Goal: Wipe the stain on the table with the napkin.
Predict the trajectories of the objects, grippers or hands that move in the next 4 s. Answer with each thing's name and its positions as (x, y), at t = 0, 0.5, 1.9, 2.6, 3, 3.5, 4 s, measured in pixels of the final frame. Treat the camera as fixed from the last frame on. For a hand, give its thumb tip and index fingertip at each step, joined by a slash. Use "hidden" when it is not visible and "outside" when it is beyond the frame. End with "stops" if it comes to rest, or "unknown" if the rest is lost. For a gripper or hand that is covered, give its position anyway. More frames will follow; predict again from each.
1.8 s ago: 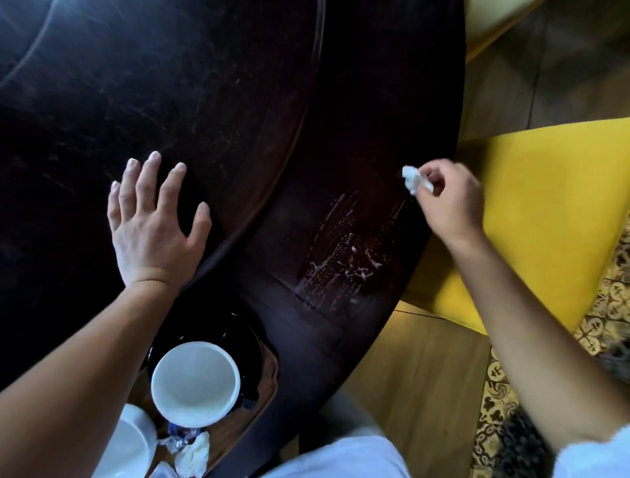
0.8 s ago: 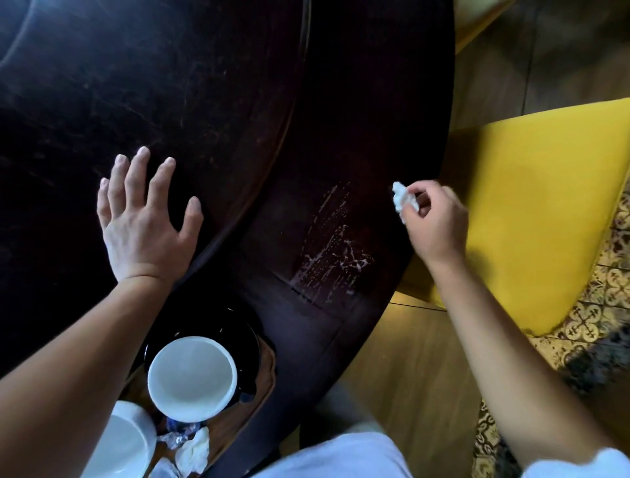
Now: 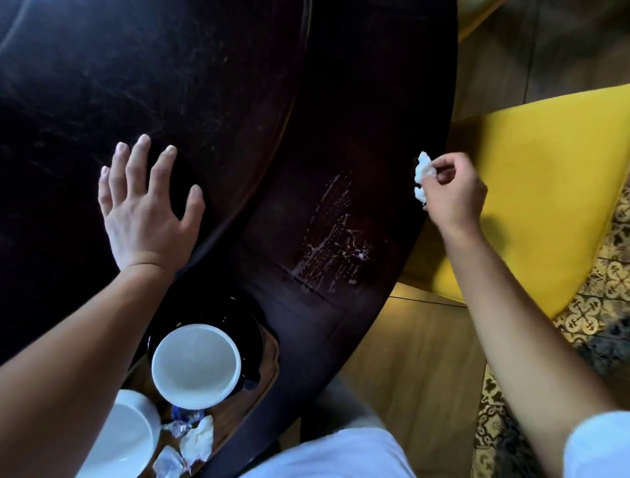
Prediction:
crumpled white napkin: (424, 174) (360, 241) (344, 275) (339, 296) (326, 211) (326, 198) (364, 158)
right hand: (426, 176)/(430, 166) (365, 247)/(364, 237) (358, 287)/(352, 273) (355, 304)/(350, 292) (344, 211)/(336, 203) (344, 203)/(338, 194) (373, 165)/(371, 151)

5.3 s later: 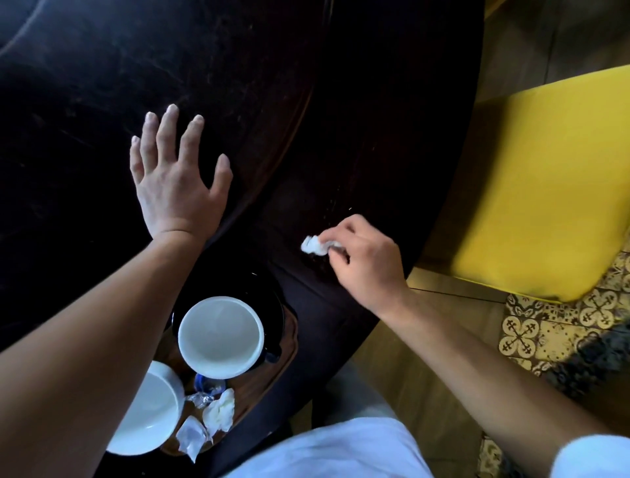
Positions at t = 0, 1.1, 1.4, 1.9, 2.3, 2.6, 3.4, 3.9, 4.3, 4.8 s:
crumpled white napkin: (318, 245) (355, 234) (360, 243) (330, 273) (352, 225) (317, 252) (367, 227) (394, 234) (385, 219) (368, 258)
right hand: (337, 248)/(325, 238) (370, 231)/(361, 226) (369, 238)/(369, 233) (344, 280)/(342, 272) (366, 230)/(357, 217) (331, 259)/(326, 245) (375, 234)/(373, 223) (398, 243)/(401, 231) (389, 227)/(390, 213) (379, 264)/(374, 252)

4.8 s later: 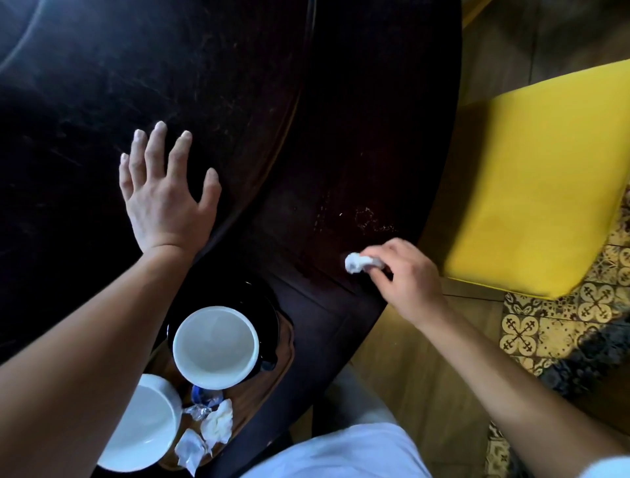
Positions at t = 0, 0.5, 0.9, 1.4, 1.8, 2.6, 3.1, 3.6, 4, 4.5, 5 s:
crumpled white napkin: (360, 262) (393, 225) (375, 188) (405, 200) (361, 238) (378, 142) (340, 223) (326, 201) (368, 252) (372, 276) (350, 216)
right hand: (372, 268)/(366, 256) (396, 235)/(398, 222) (379, 199)/(382, 177) (405, 204)/(408, 197) (363, 244)/(363, 235) (377, 142)/(384, 129) (336, 226)/(346, 221) (322, 206)/(324, 198) (366, 257)/(366, 252) (369, 282)/(373, 275) (345, 220)/(345, 216)

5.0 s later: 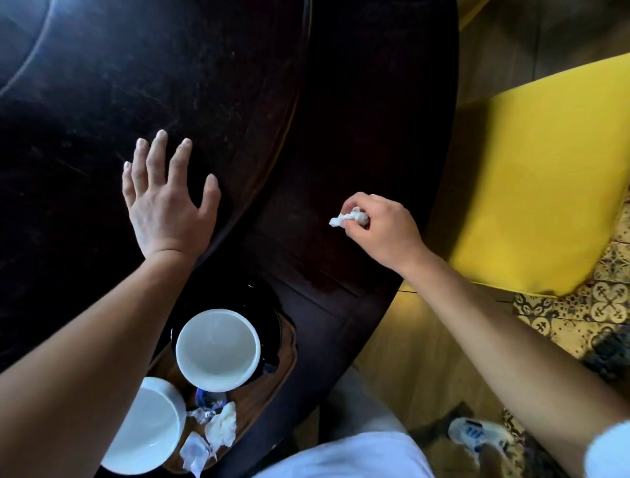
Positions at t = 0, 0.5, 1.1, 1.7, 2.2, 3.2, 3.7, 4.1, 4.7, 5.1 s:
crumpled white napkin: (349, 218) (391, 259) (377, 292) (386, 296) (434, 180) (404, 286) (396, 301) (385, 282) (344, 282) (350, 316)
left hand: (207, 176)/(180, 141) (208, 175)/(180, 141) (208, 175)/(179, 140) (207, 175)/(178, 140) (207, 175)/(179, 140) (208, 175)/(179, 139) (208, 177)/(179, 141) (204, 182)/(177, 146) (168, 202)/(147, 170) (57, 323)/(15, 303)
right hand: (345, 222)/(344, 217) (389, 264)/(387, 256) (373, 296)/(371, 288) (384, 302)/(382, 292) (429, 180)/(434, 180) (397, 291)/(408, 284) (390, 306)/(399, 300) (378, 286)/(389, 280) (338, 285)/(348, 276) (351, 321)/(353, 312)

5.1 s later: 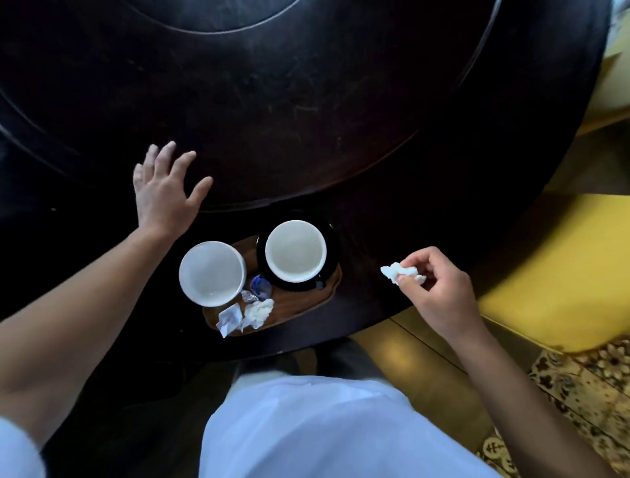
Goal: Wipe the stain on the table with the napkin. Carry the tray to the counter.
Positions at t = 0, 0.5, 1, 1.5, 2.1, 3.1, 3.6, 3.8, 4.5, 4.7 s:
crumpled white napkin: (402, 273) (291, 320) (281, 312) (283, 311) (283, 311) (283, 305) (257, 319) (221, 337) outside outside
wooden tray with cup, bowl and scraps: (264, 281) (264, 281) (264, 281) (264, 281) (262, 280) (263, 276) (235, 284) (193, 290) outside outside
left hand: (206, 180)/(188, 155) (196, 195)/(179, 165) (195, 198)/(179, 166) (160, 187)/(140, 153) (210, 315)/(191, 288) (208, 314)/(195, 282) (166, 333)/(148, 296) (85, 385)/(86, 313) outside outside
right hand: (400, 277)/(406, 270) (297, 328)/(294, 317) (285, 317)/(285, 304) (316, 322)/(316, 302) (329, 284)/(342, 251) (332, 289)/(343, 248) (320, 291)/(326, 245) (310, 282)/(312, 222) (57, 406)/outside outside

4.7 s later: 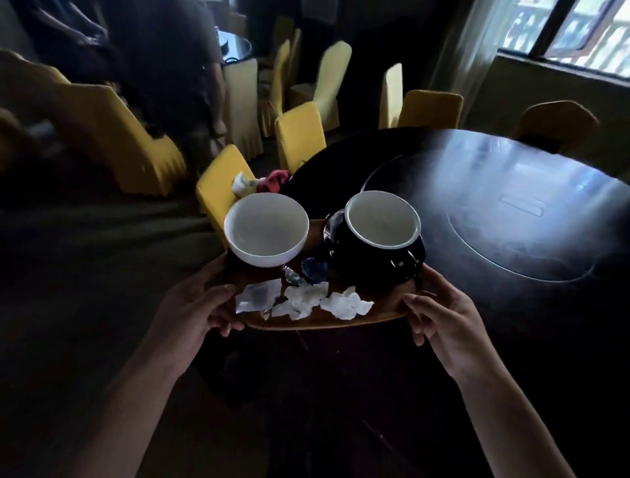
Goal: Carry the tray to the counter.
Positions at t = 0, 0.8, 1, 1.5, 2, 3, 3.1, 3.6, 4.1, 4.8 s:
crumpled white napkin: (345, 304) (180, 354) (140, 407) outside hidden hidden hidden hidden hidden hidden
wooden tray with cup, bowl and scraps: (321, 273) (131, 340) (77, 406) outside hidden hidden hidden hidden hidden hidden
left hand: (237, 292)/(238, 262) (2, 462)/outside outside unknown
right hand: (405, 301)/(406, 261) (247, 295)/(229, 254) (205, 326)/(177, 285) outside unknown

